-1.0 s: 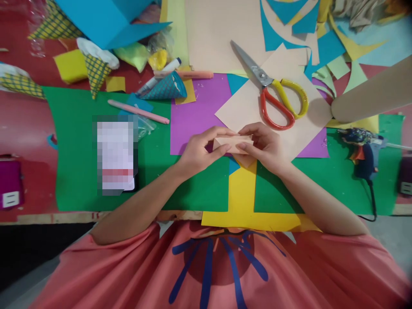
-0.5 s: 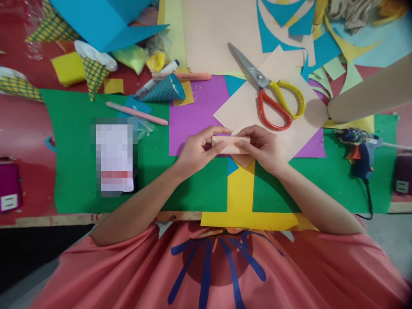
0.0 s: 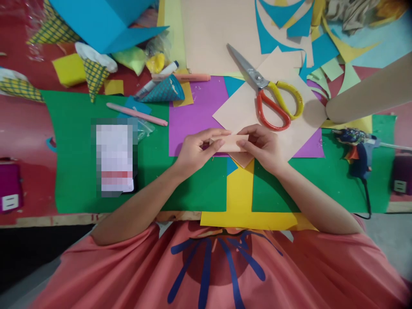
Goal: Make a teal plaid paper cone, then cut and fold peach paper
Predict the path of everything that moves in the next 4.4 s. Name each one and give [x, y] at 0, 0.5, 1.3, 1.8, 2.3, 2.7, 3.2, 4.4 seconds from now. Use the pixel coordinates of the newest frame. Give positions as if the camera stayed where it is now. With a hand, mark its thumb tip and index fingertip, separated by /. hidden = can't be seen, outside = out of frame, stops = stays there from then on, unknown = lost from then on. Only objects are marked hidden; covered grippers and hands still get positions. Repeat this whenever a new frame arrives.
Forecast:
small peach paper piece: [230, 142] [229, 143] [230, 149] [227, 156] [232, 145] [231, 148] [229, 149] [232, 144]
left hand: [228, 140]/[230, 134] [227, 139]/[230, 132] [229, 144]/[233, 141] [232, 147]/[223, 132] [238, 146]/[221, 154] [231, 140]/[220, 144] [226, 136]/[217, 143] [233, 142]/[218, 156]
right hand: [236, 142]/[239, 138] [237, 140]/[239, 136] [235, 144]/[233, 143] [231, 155]/[243, 159] [234, 146]/[245, 151] [233, 149]/[244, 154] [232, 150]/[242, 156] [234, 145]/[245, 152]

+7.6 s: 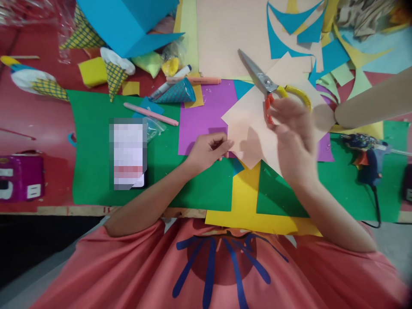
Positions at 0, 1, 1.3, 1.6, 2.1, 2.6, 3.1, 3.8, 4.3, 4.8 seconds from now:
small peach paper piece: [239, 137] [242, 138] [239, 142] [234, 147] [235, 148] [237, 144] [238, 141] [244, 134] stops
left hand: [240, 141]/[224, 153] [238, 145]/[223, 156] [235, 144]/[222, 156] [236, 139]/[220, 152] [237, 136]/[223, 145] [240, 139]/[224, 149] [236, 144]/[224, 155] [236, 148]/[225, 158] [235, 147]/[224, 156] [239, 148]/[224, 156]
right hand: [271, 127]/[267, 107] [241, 142]/[249, 153] [238, 146]/[247, 157] [237, 151]/[245, 161] [238, 152]/[248, 161] [238, 148]/[246, 160] [239, 145]/[248, 157] [246, 138]/[251, 152] [245, 142]/[251, 153] [245, 142]/[250, 152]

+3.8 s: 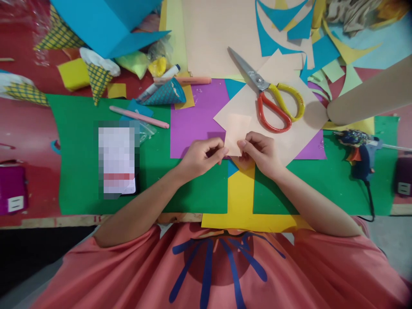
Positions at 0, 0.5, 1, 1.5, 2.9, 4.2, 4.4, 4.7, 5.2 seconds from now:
small peach paper piece: [236, 135] [235, 135] [236, 135] [236, 135] [227, 149] [228, 137] [229, 137] [230, 140] [231, 146]
left hand: [229, 149]/[218, 159] [228, 148]/[217, 157] [232, 149]/[217, 158] [232, 150]/[217, 159] [227, 149]/[225, 138] [216, 133]/[217, 125] unknown
right hand: [238, 140]/[244, 152] [237, 144]/[244, 154] [237, 143]/[243, 152] [237, 141]/[242, 151] [229, 164]/[235, 167] [235, 152]/[237, 148] [236, 147]/[239, 149] [238, 144]/[243, 139] [237, 144]/[236, 139]

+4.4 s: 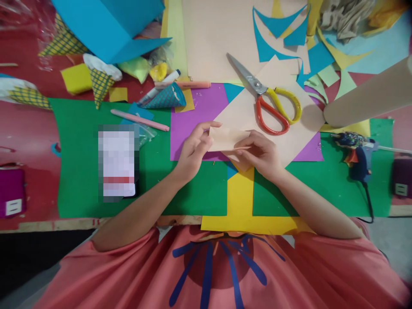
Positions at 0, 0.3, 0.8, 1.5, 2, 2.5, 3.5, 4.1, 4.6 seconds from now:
small peach paper piece: [228, 139] [229, 143] [230, 148] [229, 150] [229, 155] [232, 148] [230, 151] [229, 152] [228, 155]
right hand: [235, 150]/[238, 151] [237, 146]/[242, 141] [236, 147]/[235, 142] [236, 147]/[232, 142] [235, 150]/[232, 151] [238, 147]/[241, 151] [235, 151]/[241, 154] [235, 152]/[242, 156] [234, 155]/[242, 158]

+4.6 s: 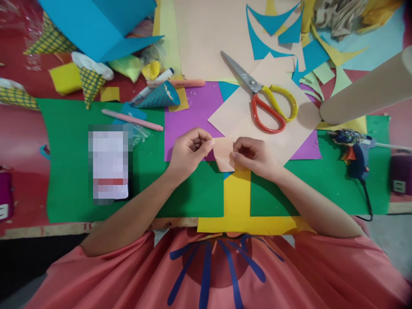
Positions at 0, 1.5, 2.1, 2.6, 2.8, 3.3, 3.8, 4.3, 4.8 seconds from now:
small peach paper piece: [223, 154] [232, 141] [234, 135] [234, 141] [233, 145] [227, 145] [222, 138] [228, 139] [234, 122]
left hand: [217, 141]/[210, 144] [230, 150]/[216, 158] [225, 149]/[215, 156] [226, 153]/[225, 137] [234, 166]/[234, 144] [223, 151]/[228, 143] [212, 134]/[211, 141] [223, 138]/[219, 139] [225, 132]/[225, 129]
right hand: [230, 154]/[238, 157] [237, 140]/[244, 145] [239, 138]/[244, 144] [233, 142]/[243, 149] [229, 151]/[239, 155] [231, 151]/[240, 155] [237, 139]/[242, 146] [229, 142]/[235, 144] [230, 128]/[235, 132]

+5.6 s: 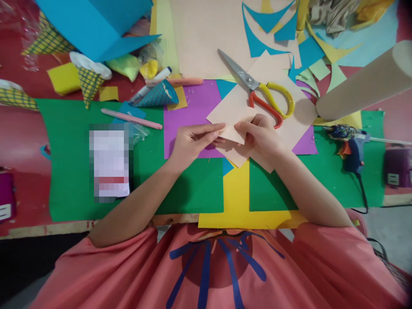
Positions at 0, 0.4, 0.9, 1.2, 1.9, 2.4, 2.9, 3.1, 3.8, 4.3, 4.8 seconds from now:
small peach paper piece: [234, 120] [233, 131] [228, 144] [227, 144] [228, 148] [221, 127] [223, 129] [220, 127] stops
left hand: [220, 131]/[222, 125] [218, 128]/[217, 127] [223, 138]/[215, 121] [222, 135]/[213, 124] [221, 131]/[218, 133] [212, 119]/[203, 124] [221, 142]/[216, 148] [217, 136]/[217, 148] [224, 131]/[217, 143] [220, 129]/[218, 140] [211, 125]/[219, 136]
right hand: [230, 122]/[245, 133] [232, 130]/[234, 131] [232, 128]/[230, 131] [230, 135]/[232, 140] [228, 137]/[231, 142] [226, 131]/[235, 133] [231, 127]/[233, 131] [228, 131]/[230, 131] [225, 134]/[224, 134] [224, 135]/[214, 130] [228, 136]/[213, 129]

